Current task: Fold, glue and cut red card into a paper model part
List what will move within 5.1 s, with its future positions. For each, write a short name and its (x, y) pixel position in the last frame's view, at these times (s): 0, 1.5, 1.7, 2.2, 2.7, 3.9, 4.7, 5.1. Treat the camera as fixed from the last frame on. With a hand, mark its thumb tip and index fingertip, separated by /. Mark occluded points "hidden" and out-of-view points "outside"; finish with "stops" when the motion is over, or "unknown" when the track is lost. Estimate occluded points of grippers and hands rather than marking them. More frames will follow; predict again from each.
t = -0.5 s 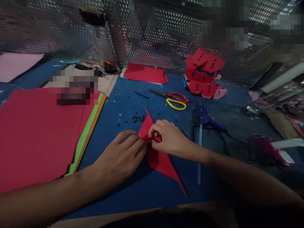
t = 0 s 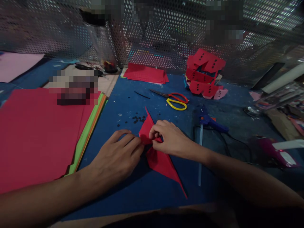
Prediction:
folded red card piece: (156, 152) (156, 151) (156, 151) (156, 152) (156, 152) (156, 150) (156, 147) (163, 139)
left hand: (141, 149)/(143, 147) (140, 154)/(145, 148) (139, 154)/(149, 145) (140, 155)/(148, 147) (139, 154)/(147, 146) (134, 153)/(145, 146) (138, 148)/(146, 143) (138, 140)/(143, 133)
right hand: (157, 141)/(152, 140) (158, 140)/(153, 140) (158, 140)/(153, 140) (154, 141)/(153, 140) (156, 140)/(153, 139) (157, 137)/(153, 137) (154, 130)/(157, 127) (160, 124)/(160, 125)

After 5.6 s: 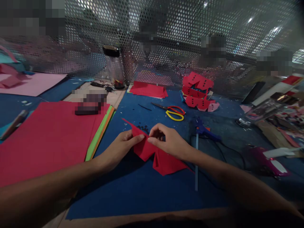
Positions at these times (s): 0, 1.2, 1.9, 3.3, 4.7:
folded red card piece: (155, 149) (146, 137) (147, 131) (141, 136) (132, 125)
left hand: (147, 135)/(145, 141) (142, 127)/(140, 131) (149, 136)/(149, 136) (146, 133)/(140, 136) (148, 134)/(141, 137)
right hand: (149, 140)/(151, 137) (151, 134)/(154, 140) (154, 127)/(155, 134) (147, 136)/(151, 143) (147, 137)/(152, 143)

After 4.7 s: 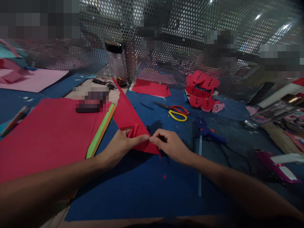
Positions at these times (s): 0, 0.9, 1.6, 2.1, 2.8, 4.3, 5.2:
left hand: (151, 135)/(143, 138) (145, 128)/(142, 129) (149, 134)/(141, 136) (149, 135)/(141, 136) (149, 138)/(140, 139) (150, 136)/(141, 141) (145, 128)/(140, 135)
right hand: (150, 138)/(154, 145) (155, 137)/(149, 134) (154, 144)/(150, 142) (154, 145)/(150, 144) (152, 144)/(150, 143) (147, 142)/(150, 141) (151, 143)/(149, 141)

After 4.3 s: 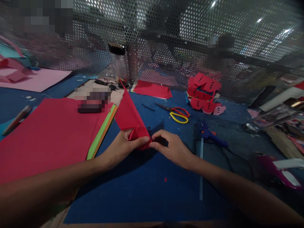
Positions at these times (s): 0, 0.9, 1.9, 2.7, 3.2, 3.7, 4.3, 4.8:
left hand: (151, 137)/(142, 143) (146, 129)/(141, 137) (151, 138)/(143, 141) (148, 140)/(142, 144) (151, 141)/(143, 144) (152, 140)/(144, 144) (151, 140)/(138, 146) (152, 140)/(139, 146)
right hand: (148, 144)/(151, 143) (153, 145)/(151, 143) (150, 147)/(152, 147) (150, 147)/(153, 147) (151, 149)/(153, 146) (151, 147)/(153, 151) (149, 149)/(154, 154) (148, 152)/(154, 154)

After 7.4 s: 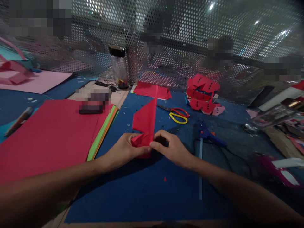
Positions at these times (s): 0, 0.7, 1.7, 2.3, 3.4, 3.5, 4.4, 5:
folded red card piece: (146, 130) (149, 133) (160, 126) (168, 120) (161, 118) (162, 118) (154, 115) (151, 117)
left hand: (153, 149)/(140, 149) (153, 155)/(142, 154) (151, 138)/(149, 138) (163, 126)/(163, 128) (156, 122)/(155, 127) (156, 122)/(155, 127) (148, 115)/(143, 119) (149, 119)/(145, 120)
right hand: (150, 143)/(152, 143) (152, 142)/(156, 145) (157, 132)/(158, 140) (164, 124)/(164, 130) (165, 124)/(163, 131) (165, 123)/(163, 129) (166, 130)/(164, 116) (161, 137)/(153, 135)

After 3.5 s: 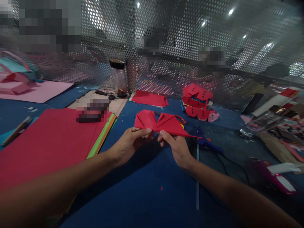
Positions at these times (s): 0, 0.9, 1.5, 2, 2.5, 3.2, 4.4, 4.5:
folded red card piece: (158, 125) (150, 123) (148, 125) (149, 127) (149, 127) (152, 126) (156, 127) (156, 127)
left hand: (153, 130)/(151, 134) (145, 123)/(140, 127) (146, 127)/(142, 128) (147, 127)/(142, 128) (147, 127)/(142, 128) (152, 128)/(146, 128) (154, 133)/(151, 135) (154, 133)/(151, 135)
right hand: (161, 131)/(160, 137) (162, 137)/(160, 124) (157, 145)/(150, 143) (157, 147)/(151, 146) (155, 147)/(151, 146) (152, 146)/(156, 143) (154, 143)/(159, 144) (154, 143)/(159, 144)

